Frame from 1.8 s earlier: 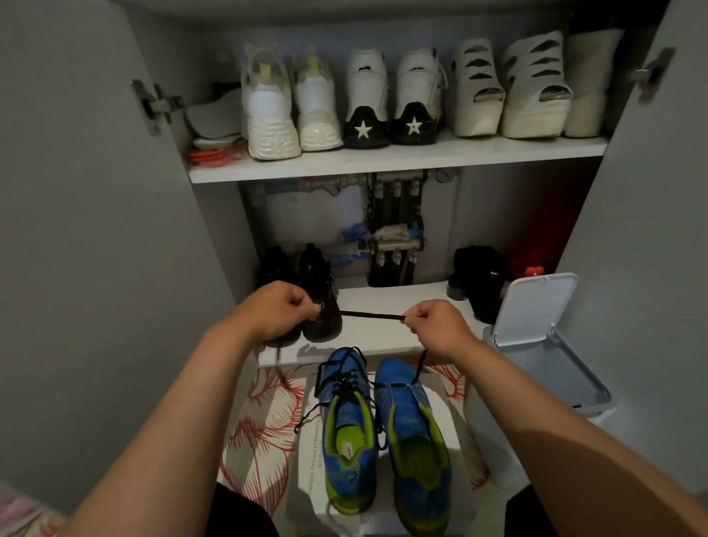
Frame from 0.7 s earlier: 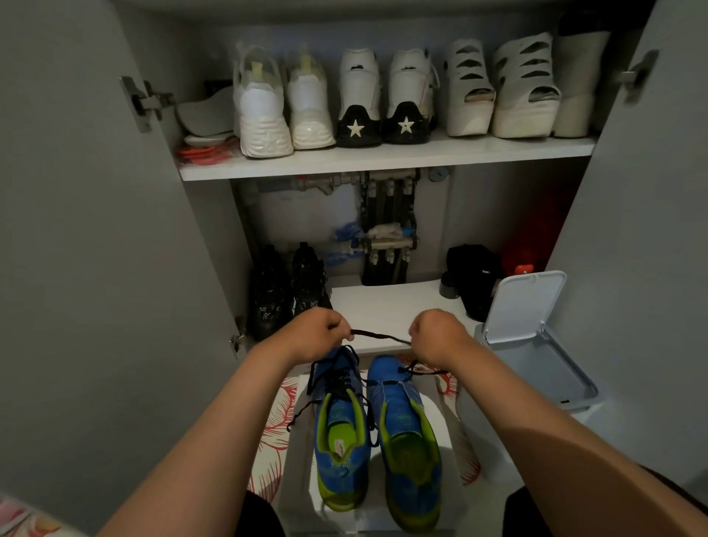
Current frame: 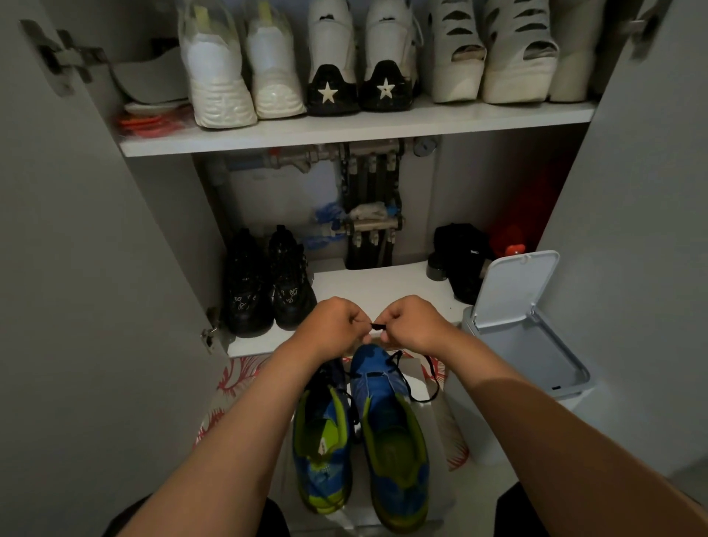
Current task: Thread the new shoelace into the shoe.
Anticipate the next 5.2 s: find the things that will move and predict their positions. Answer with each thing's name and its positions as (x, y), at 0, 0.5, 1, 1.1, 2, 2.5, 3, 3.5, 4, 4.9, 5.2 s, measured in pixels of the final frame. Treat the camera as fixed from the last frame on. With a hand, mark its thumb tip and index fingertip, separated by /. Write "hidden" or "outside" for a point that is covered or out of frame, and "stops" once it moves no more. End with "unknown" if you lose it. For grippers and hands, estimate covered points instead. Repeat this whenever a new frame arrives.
black shoelace: (405, 363) (414, 374) (418, 388) (421, 388) (383, 381) (374, 380) (358, 361) (359, 325) (343, 328) (343, 345) (338, 336)
left hand: (366, 325)/(369, 335) (385, 347)/(364, 340) (369, 378)/(362, 374) (365, 367)/(359, 373) (372, 381)/(369, 385) (361, 378)/(363, 382) (332, 335)/(335, 340) (341, 304)/(346, 302) (344, 292)/(351, 319) (326, 311)/(314, 331) (311, 294)/(323, 309)
right hand: (387, 336)/(373, 332) (377, 337)/(376, 343) (402, 351)/(400, 355) (403, 353)/(403, 359) (390, 375)/(395, 371) (380, 376)/(388, 372) (387, 373)/(387, 376) (348, 330)/(359, 344) (364, 296)/(355, 290) (374, 338)/(361, 338) (390, 359)/(363, 361)

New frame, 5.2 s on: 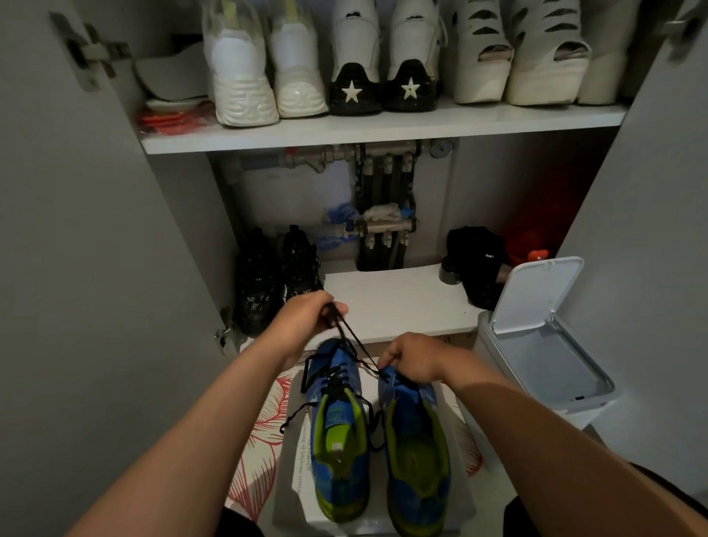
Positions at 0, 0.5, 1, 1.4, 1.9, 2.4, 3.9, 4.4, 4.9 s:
black shoelace: (356, 340) (354, 362) (338, 336) (362, 338) (358, 340) (363, 321) (385, 335) (395, 347) (404, 367)
left hand: (330, 297)/(343, 312) (338, 319)/(328, 332) (278, 361)/(274, 350) (353, 339)/(362, 337) (352, 284)/(361, 288) (334, 308)/(341, 323) (363, 321)/(360, 335) (397, 344)/(397, 349) (395, 355)/(396, 367)
right hand: (407, 364)/(379, 366) (373, 373)/(384, 379) (354, 325)/(350, 344) (355, 307)/(343, 324) (375, 332)/(371, 323) (381, 325)/(378, 342) (400, 338)/(401, 353) (398, 344)/(403, 356) (418, 387)/(426, 378)

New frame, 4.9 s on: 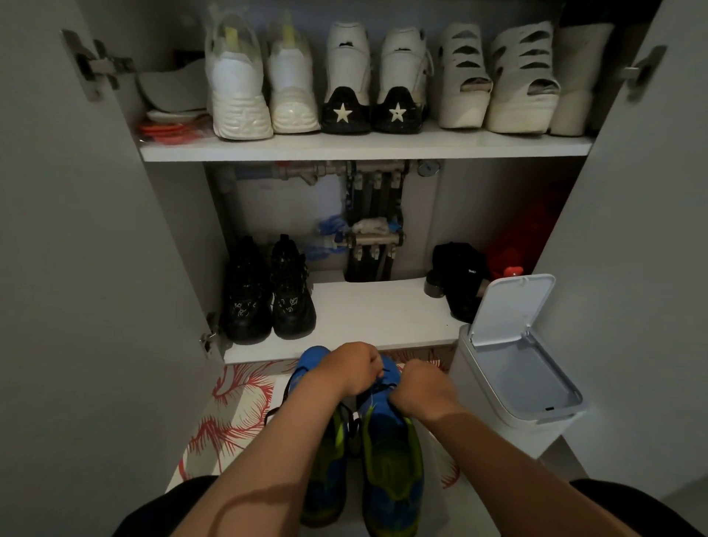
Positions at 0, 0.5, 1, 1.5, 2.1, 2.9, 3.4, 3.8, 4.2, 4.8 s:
black shoelace: (385, 375) (393, 388) (397, 392) (397, 391) (396, 391) (400, 391) (411, 370) (412, 340) (403, 334) (406, 321)
left hand: (376, 363)/(376, 375) (378, 380)/(381, 389) (385, 385)/(383, 397) (381, 386)/(381, 395) (382, 388)/(378, 394) (386, 389)/(387, 399) (377, 398)/(390, 372) (411, 364)/(401, 377) (398, 299)/(413, 305) (413, 347)/(405, 360)
right hand: (398, 395)/(406, 387) (400, 394)/(410, 400) (407, 397)/(410, 400) (402, 395)/(411, 400) (399, 392)/(406, 406) (411, 394)/(407, 403) (430, 359)/(423, 363) (425, 308)/(418, 314) (393, 360)/(388, 371) (416, 284)/(405, 287)

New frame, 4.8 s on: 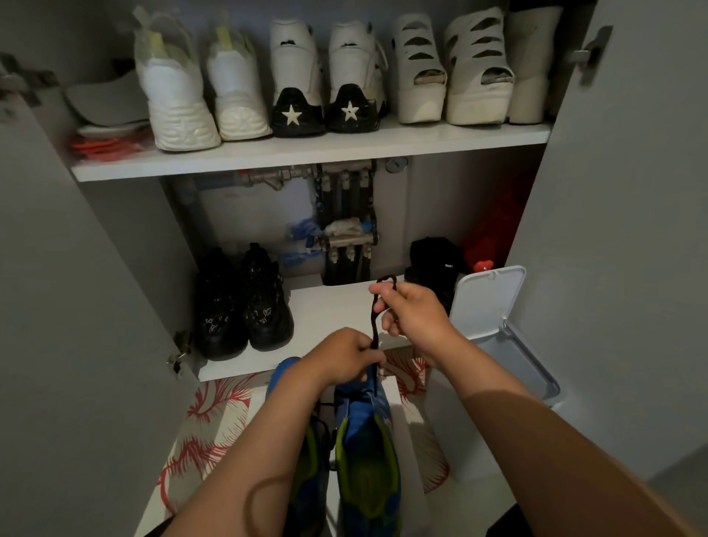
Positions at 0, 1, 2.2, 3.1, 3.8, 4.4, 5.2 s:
black shoelace: (375, 327) (346, 342) (347, 384) (365, 408) (372, 402) (350, 402) (341, 405)
left hand: (384, 353)/(377, 367) (311, 327)/(310, 341) (299, 364)/(290, 389) (338, 381)/(327, 405) (353, 368)/(340, 381) (352, 418)/(335, 420) (331, 414)/(320, 423)
right hand: (382, 288)/(370, 292) (365, 352)/(358, 371) (392, 363)/(383, 350) (361, 390)/(342, 368) (352, 373)/(347, 373) (359, 398)/(356, 400) (353, 397)/(359, 400)

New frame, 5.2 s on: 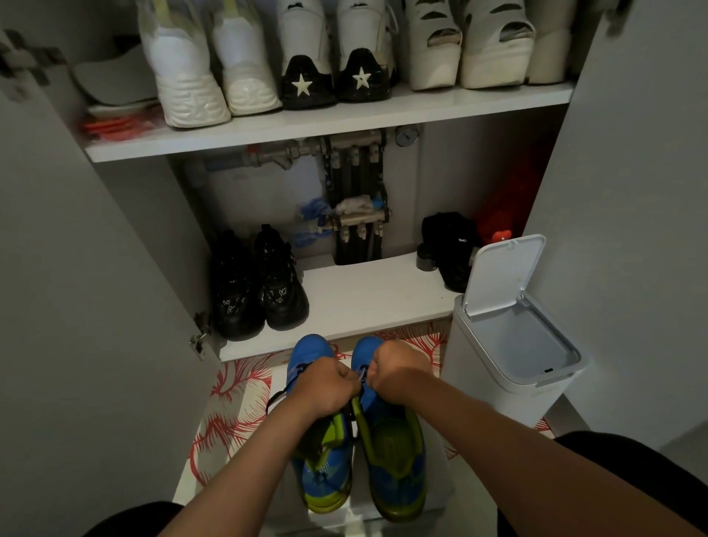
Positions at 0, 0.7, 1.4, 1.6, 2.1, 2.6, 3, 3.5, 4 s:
black shoelace: (363, 378) (359, 379) (344, 350) (344, 345) (335, 334) (336, 331) (335, 342) (308, 347) (315, 343)
left hand: (353, 386)/(343, 394) (345, 382)/(353, 384) (332, 344)/(338, 335) (357, 357)/(355, 366) (300, 283)/(321, 292) (352, 346)/(354, 361) (328, 310)/(339, 328) (256, 365)/(258, 357) (289, 349)/(287, 356)
right hand: (374, 370)/(380, 373) (373, 376)/(375, 380) (343, 354)/(353, 366) (331, 323)/(334, 332) (342, 354)/(346, 361) (328, 301)/(320, 307) (349, 352)/(342, 364) (333, 374)/(331, 368) (321, 332)/(320, 351)

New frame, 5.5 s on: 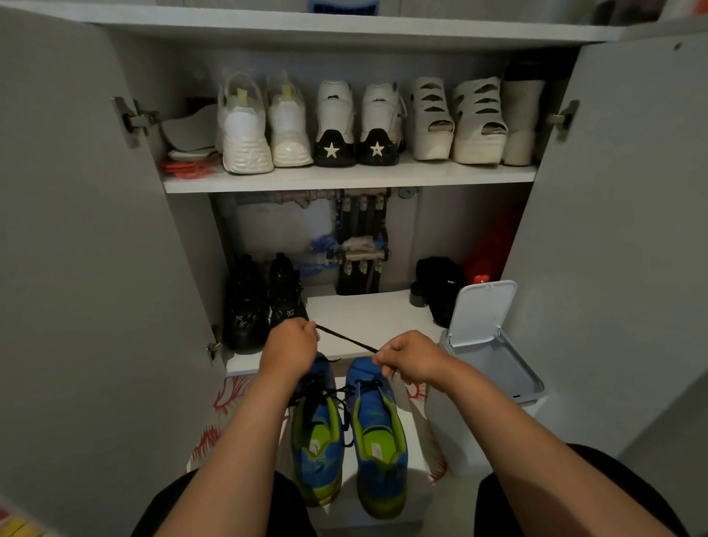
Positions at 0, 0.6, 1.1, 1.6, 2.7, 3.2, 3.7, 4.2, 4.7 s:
black shoelace: (354, 342) (362, 357) (368, 376) (381, 384) (384, 388) (394, 365) (386, 343) (389, 342) (381, 344)
left hand: (307, 322)/(316, 339) (355, 351)/(366, 337) (362, 355)/(362, 363) (370, 379)/(372, 387) (376, 389)/(375, 400) (386, 369)/(388, 362) (384, 306)/(392, 310) (387, 354)/(393, 357) (382, 309)/(386, 316)
right hand: (378, 356)/(377, 366) (365, 360)/(361, 358) (376, 369)/(385, 375) (389, 394)/(400, 391) (394, 394)/(396, 402) (413, 345)/(406, 347) (386, 365)/(379, 366) (389, 313)/(382, 318) (381, 366)/(377, 369)

